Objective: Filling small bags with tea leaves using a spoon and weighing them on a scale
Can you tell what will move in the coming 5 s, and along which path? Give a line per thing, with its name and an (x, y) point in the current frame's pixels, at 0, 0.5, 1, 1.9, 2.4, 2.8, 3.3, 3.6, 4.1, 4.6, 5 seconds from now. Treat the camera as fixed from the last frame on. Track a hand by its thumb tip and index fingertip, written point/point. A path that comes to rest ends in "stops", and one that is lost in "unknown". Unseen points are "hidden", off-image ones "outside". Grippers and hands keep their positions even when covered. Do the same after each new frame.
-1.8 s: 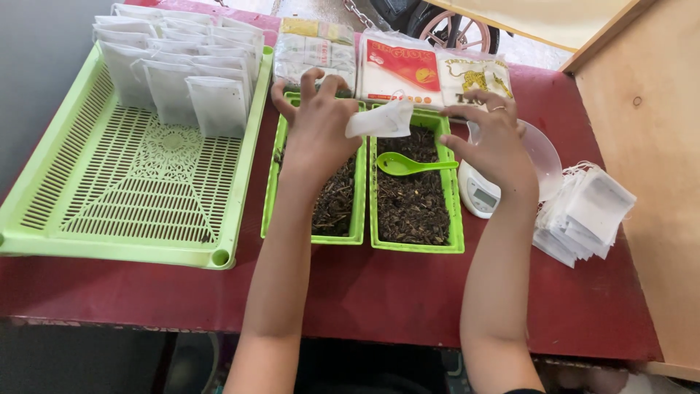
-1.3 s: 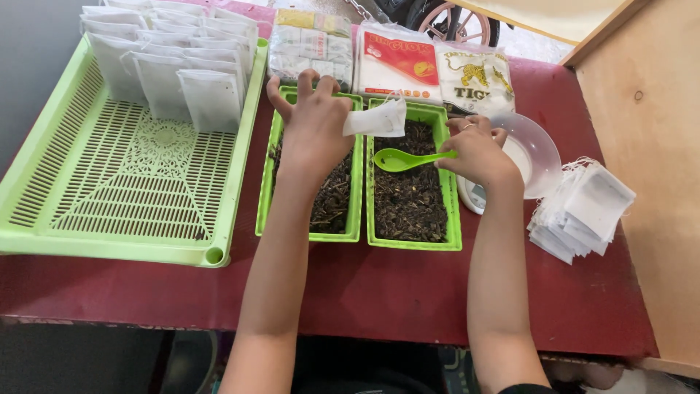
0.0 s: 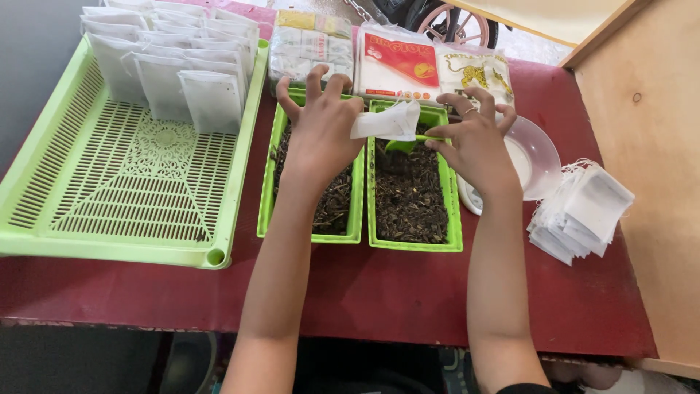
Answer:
white drawstring tea bag: (387, 123) (388, 123) (389, 125) (388, 126) (379, 129) (377, 137) (392, 133) (388, 120) (363, 97) (376, 102) (403, 111)
green plastic spoon: (413, 140) (419, 148) (425, 137) (423, 142) (445, 133) (459, 123) (451, 112) (443, 102) (428, 126) (419, 151) (423, 154)
left hand: (355, 135)/(357, 127) (356, 137)/(357, 131) (356, 139)/(357, 133) (358, 139)/(358, 132) (345, 140)/(346, 131) (343, 145)/(343, 140) (387, 164)/(371, 146) (395, 148)/(376, 134) (365, 125)/(345, 116) (381, 127)/(360, 119) (410, 146)/(383, 96)
right hand: (426, 144)/(427, 142) (426, 148)/(428, 149) (429, 128)/(440, 136) (430, 135)/(431, 136) (467, 117)/(471, 123) (494, 104)/(496, 111) (485, 101)/(478, 104) (476, 116)/(467, 106) (454, 111)/(462, 119) (436, 123)/(440, 113) (422, 120)/(423, 116)

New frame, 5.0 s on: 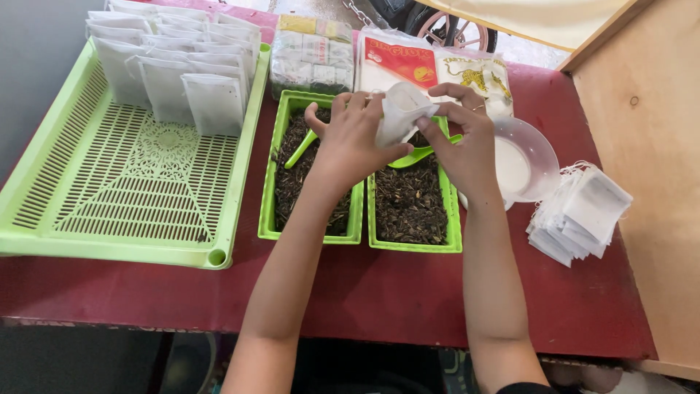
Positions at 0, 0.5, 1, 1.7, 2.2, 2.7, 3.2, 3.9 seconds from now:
white drawstring tea bag: (401, 114) (411, 122) (414, 123) (422, 90) (418, 97) (412, 106) (419, 132) (412, 134)
left hand: (408, 148)/(381, 99) (402, 119)/(398, 100) (407, 116)/(398, 109) (411, 141)/(400, 126) (401, 139)/(401, 138) (412, 152)/(397, 121) (425, 152)/(416, 108) (413, 130)/(403, 99)
right hand: (420, 122)/(420, 118) (436, 116)/(428, 115) (430, 120)/(433, 110) (421, 129)/(423, 115) (418, 129)/(436, 134) (418, 142)/(415, 118) (426, 128)/(435, 119) (428, 124)/(431, 117)

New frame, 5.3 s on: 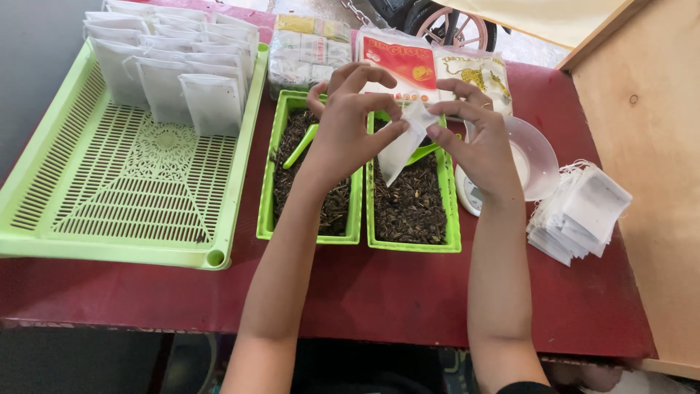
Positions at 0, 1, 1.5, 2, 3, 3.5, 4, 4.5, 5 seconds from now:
white drawstring tea bag: (402, 140) (419, 147) (407, 139) (404, 135) (405, 136) (403, 135) (404, 137) (394, 137) (378, 149)
green plastic spoon: (420, 152) (420, 155) (420, 156) (422, 157) (432, 152) (422, 156) (411, 160) (436, 140) (464, 119)
left hand: (409, 127)/(396, 128) (409, 173)/(403, 150) (386, 167)/(383, 148) (387, 165)/(381, 147) (386, 166)/(382, 147) (387, 165)/(380, 148) (388, 165)/(382, 147) (374, 164)/(364, 147) (352, 172)/(340, 162)
right hand: (426, 127)/(426, 114) (447, 126)/(447, 115) (451, 144)/(456, 136) (446, 139)/(441, 137) (434, 161)/(440, 151) (424, 125)/(428, 126) (421, 148)/(438, 153) (455, 127)/(457, 128) (504, 102)/(501, 101)

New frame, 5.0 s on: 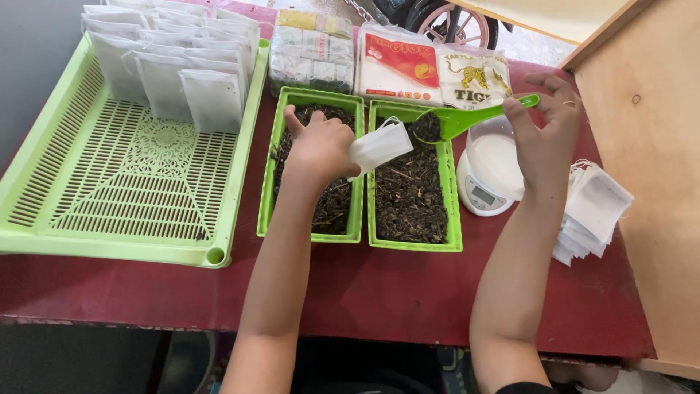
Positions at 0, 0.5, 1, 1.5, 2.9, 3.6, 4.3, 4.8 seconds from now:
white drawstring tea bag: (381, 147) (398, 147) (403, 141) (386, 136) (422, 107) (434, 85) (423, 91) (422, 126)
green plastic spoon: (468, 117) (461, 113) (463, 110) (473, 101) (410, 157) stops
left hand: (354, 170)/(341, 159) (378, 179)/(360, 174) (395, 175)/(363, 169) (375, 169)/(349, 162) (410, 146)/(399, 135) (403, 130)/(406, 123) (417, 152)/(397, 124) (405, 162)/(398, 144)
right hand: (508, 101)/(506, 99) (489, 101)/(486, 101) (496, 115)/(495, 106) (512, 90)/(512, 95) (420, 131)/(428, 115) (417, 129)/(425, 117) (418, 131)/(449, 143) (424, 128)/(428, 110)

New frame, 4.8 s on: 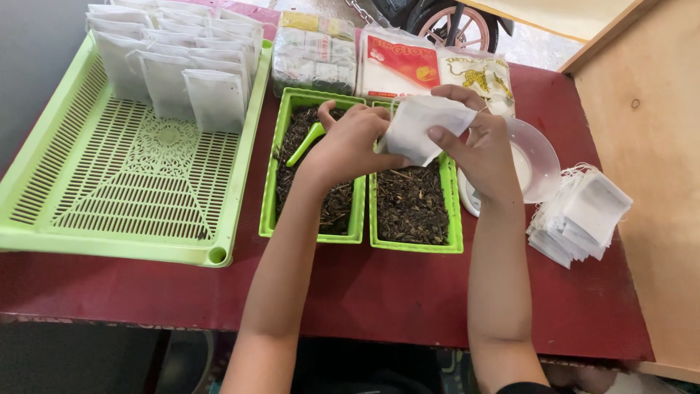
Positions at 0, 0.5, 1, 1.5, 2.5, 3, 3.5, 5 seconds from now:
white drawstring tea bag: (424, 128) (434, 125) (437, 128) (433, 126) (418, 142) (418, 131) (416, 144) (413, 135)
left hand: (407, 164)/(400, 146) (419, 143)/(412, 141) (421, 144)/(410, 147) (421, 154)/(419, 138) (414, 115)/(411, 114) (425, 136)/(403, 93) (429, 137)/(419, 122) (426, 132)/(408, 106)
right hand: (426, 130)/(430, 112) (436, 122)/(442, 108) (440, 119)/(443, 111) (435, 123)/(441, 114) (471, 105)/(426, 111) (440, 117)/(442, 112) (437, 124)/(433, 117) (434, 125)/(442, 121)

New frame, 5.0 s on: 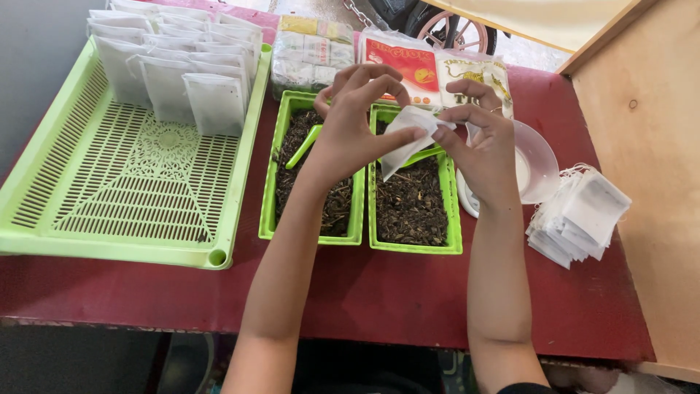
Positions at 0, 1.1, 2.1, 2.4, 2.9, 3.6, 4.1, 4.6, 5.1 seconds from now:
white drawstring tea bag: (410, 137) (398, 124) (398, 123) (400, 123) (401, 126) (401, 127) (396, 129) (380, 133) (396, 140)
green plastic spoon: (420, 155) (418, 155) (411, 147) (409, 144) (414, 146) (426, 151) (443, 136) (466, 120) (463, 113)
left hand: (423, 134)/(405, 108) (382, 154)/(370, 130) (383, 160)/(371, 137) (383, 160)/(372, 134) (383, 161)/(376, 135) (385, 161)/(375, 139) (380, 156)/(369, 133) (358, 161)/(345, 140) (378, 172)/(364, 155)
right hand: (431, 127)/(439, 123) (439, 153)/(442, 148) (440, 129)/(433, 121) (426, 135)/(428, 134) (431, 143)/(439, 145) (434, 145)/(436, 142) (461, 123)/(466, 122) (501, 105)/(504, 108) (500, 97)/(497, 100)

